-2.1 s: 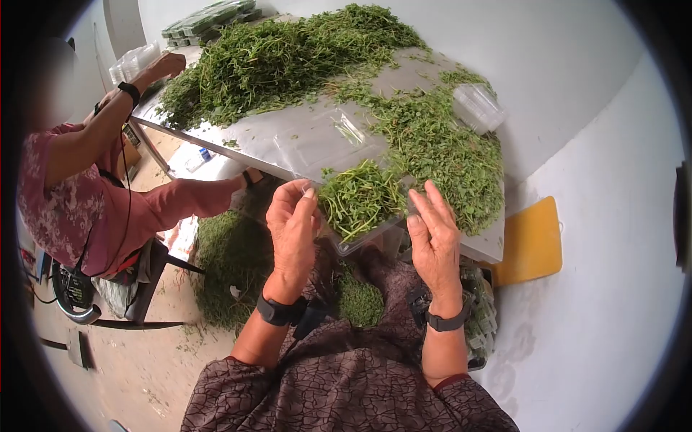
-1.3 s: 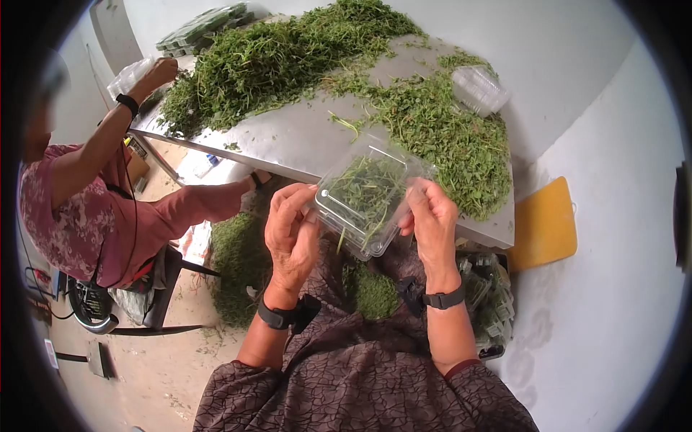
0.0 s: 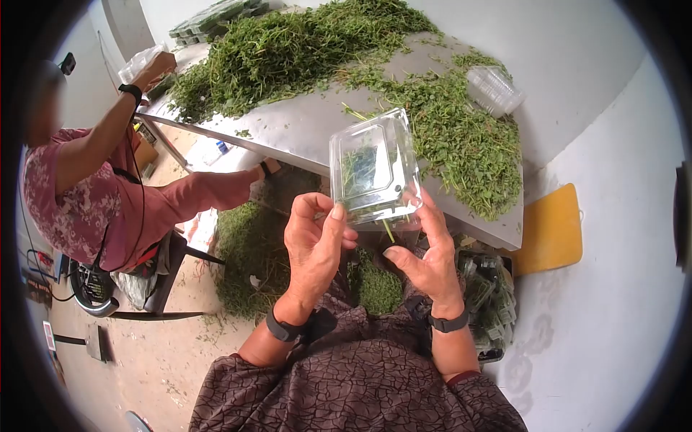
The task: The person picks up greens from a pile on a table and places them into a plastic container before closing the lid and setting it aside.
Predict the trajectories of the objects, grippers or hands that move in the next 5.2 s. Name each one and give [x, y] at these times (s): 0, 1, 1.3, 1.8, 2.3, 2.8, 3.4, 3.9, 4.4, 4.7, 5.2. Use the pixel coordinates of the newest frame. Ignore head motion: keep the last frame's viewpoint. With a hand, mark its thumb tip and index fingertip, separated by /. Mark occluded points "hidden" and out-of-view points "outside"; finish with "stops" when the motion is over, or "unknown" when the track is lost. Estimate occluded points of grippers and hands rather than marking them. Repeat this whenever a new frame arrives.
clear clamshell container filled with greens: [374, 173] [376, 186] [377, 191] [375, 226] [345, 281] [343, 310] [346, 313] stops
left hand: [340, 207]/[333, 206] [358, 218]/[346, 200] [364, 225]/[348, 209] [318, 205]/[324, 203] [310, 255]/[314, 238] [322, 288]/[323, 284] [324, 302]/[327, 292] [328, 291]/[333, 290] [328, 286]/[330, 286] [328, 285]/[329, 280] [328, 289]/[323, 290]
right hand: [384, 252]/[409, 195] [423, 206]/[420, 199] [431, 210]/[421, 198] [432, 227]/[421, 218] [392, 268]/[382, 262] [372, 287]/[369, 279] [380, 297]/[379, 290] [384, 297]/[387, 295] [382, 292]/[385, 289] [385, 295]/[386, 293] [385, 296]/[388, 297]

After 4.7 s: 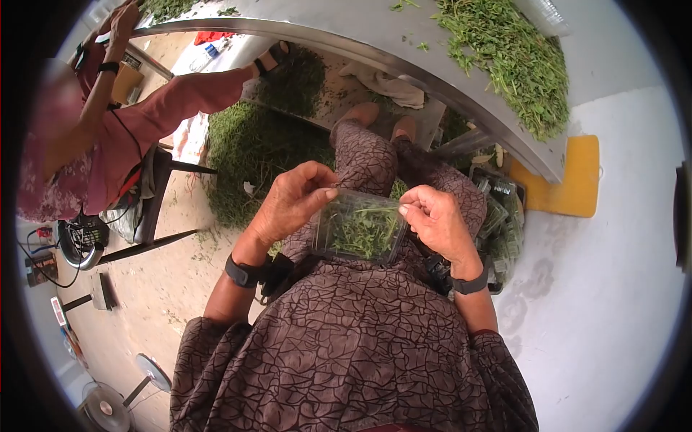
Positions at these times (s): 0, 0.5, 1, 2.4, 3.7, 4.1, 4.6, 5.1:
left hand: [332, 192]/[334, 186] [333, 197]/[325, 198] [331, 197]/[325, 198] [325, 198]/[326, 195] [327, 205]/[332, 199] [328, 201]/[335, 195] stops

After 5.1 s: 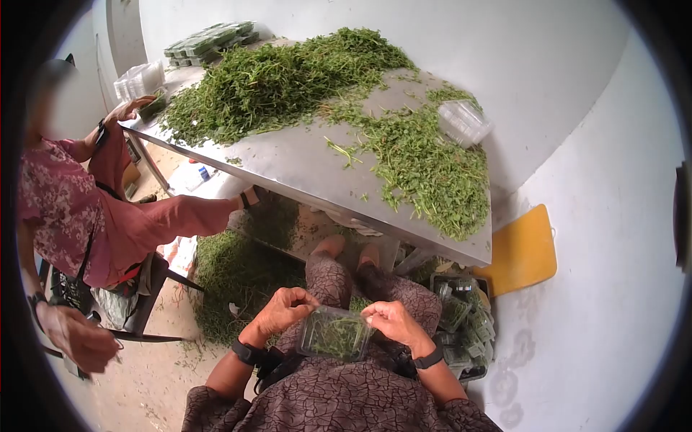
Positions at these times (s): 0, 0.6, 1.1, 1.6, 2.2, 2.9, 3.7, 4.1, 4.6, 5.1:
clear clamshell container filled with greens: [335, 334] [337, 335] [338, 336] [355, 322] [424, 162] [414, 95] [419, 97] stops
handful of leafy greens: hidden hidden hidden hidden hidden hidden hidden [282, 84] [311, 88] [410, 140]
left hand: [311, 309]/[315, 307] [313, 309]/[317, 306] [309, 314]/[316, 310] [315, 298]/[323, 290] [335, 288]/[339, 279] [336, 287]/[334, 282] [333, 284]/[338, 276] [334, 276]/[334, 269] [329, 277]/[329, 273] [325, 277]/[329, 272]
right hand: [368, 320]/[363, 316] [369, 321]/[364, 319] [373, 325]/[366, 321] [395, 311]/[388, 308] [476, 168]/[468, 163] [436, 93]/[433, 93] [301, 92]/[303, 54] [291, 92]/[291, 80] [338, 81]/[335, 79] [437, 133]/[440, 107]

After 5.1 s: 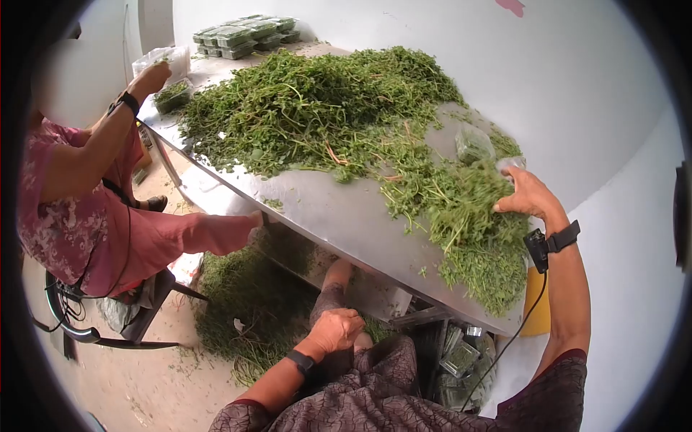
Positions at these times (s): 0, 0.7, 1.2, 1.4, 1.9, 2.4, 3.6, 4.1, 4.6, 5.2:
empty clear clamshell container: hidden hidden hidden hidden [519, 182] [519, 185] [475, 234] [416, 289] [428, 301] [439, 314]
stack of clear plastic containers: [511, 166] [511, 166] [511, 166] [511, 166] [514, 184] stops
handful of leafy greens: [470, 205] [476, 237] hidden hidden hidden hidden hidden hidden hidden hidden
left hand: [355, 329]/[360, 326] [360, 329]/[360, 326] [367, 329]/[365, 328] [368, 330]/[366, 327] [369, 329]/[368, 328] [368, 328]/[367, 327] [363, 310]/[374, 311] [387, 330]/[391, 302] [397, 342]/[397, 319] [415, 361]/[413, 326]
right hand: [500, 204]/[504, 173] [489, 221]/[490, 224] [525, 196]/[526, 188] [524, 194]/[524, 188] [530, 197]/[528, 197] [534, 198]/[535, 196] [503, 299]/[512, 294] [458, 338]/[462, 336] [457, 349]/[462, 348] [451, 363]/[458, 364]

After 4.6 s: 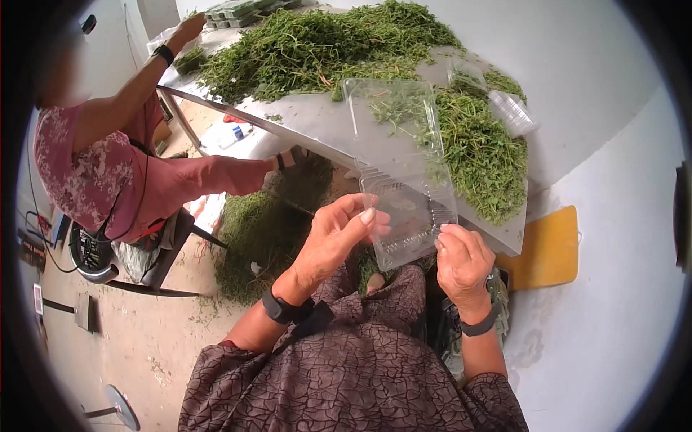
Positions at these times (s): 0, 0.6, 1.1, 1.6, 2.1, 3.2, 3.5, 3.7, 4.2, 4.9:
empty clear clamshell container: [402, 178] [413, 188] [385, 223] [342, 207] [333, 112] [344, 99] [342, 105] [345, 105] [352, 100] [351, 101]
left hand: [370, 212]/[376, 200] [385, 225]/[390, 204] [318, 238]/[356, 194] [307, 200]/[323, 198] [302, 115]/[318, 117] [320, 103]/[331, 111] [315, 101]/[327, 114] [312, 102]/[325, 116] [319, 98]/[332, 111] [323, 99]/[331, 113]
right hand: [444, 244]/[445, 235] [438, 257]/[442, 253] [432, 270]/[434, 266] [443, 254]/[449, 231] [487, 198]/[500, 177] [491, 194]/[494, 182] [492, 192]/[495, 180] [507, 170]/[512, 160] [519, 104]/[524, 95] [446, 74]/[472, 68]

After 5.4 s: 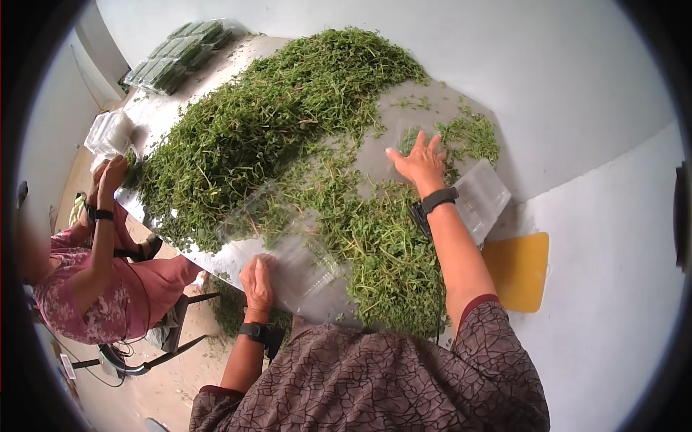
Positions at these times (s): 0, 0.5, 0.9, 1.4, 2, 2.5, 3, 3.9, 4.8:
clear clamshell container filled with greens: [416, 141] [405, 140] [405, 140] [405, 140] [405, 140] [405, 140] [405, 140] [405, 140] [402, 132]
stack of clear plastic containers: [480, 200] [474, 202] [474, 201] [477, 211] [467, 165] [447, 119] [475, 162] [464, 194] [474, 185]
right hand: [388, 153]/[423, 133] [495, 190]/[520, 183] [477, 216]/[494, 217] [480, 236]/[478, 238] [469, 189]/[463, 188] [449, 136]/[446, 138] [484, 184]/[483, 186] [475, 218]/[476, 223] [385, 159]/[411, 128]

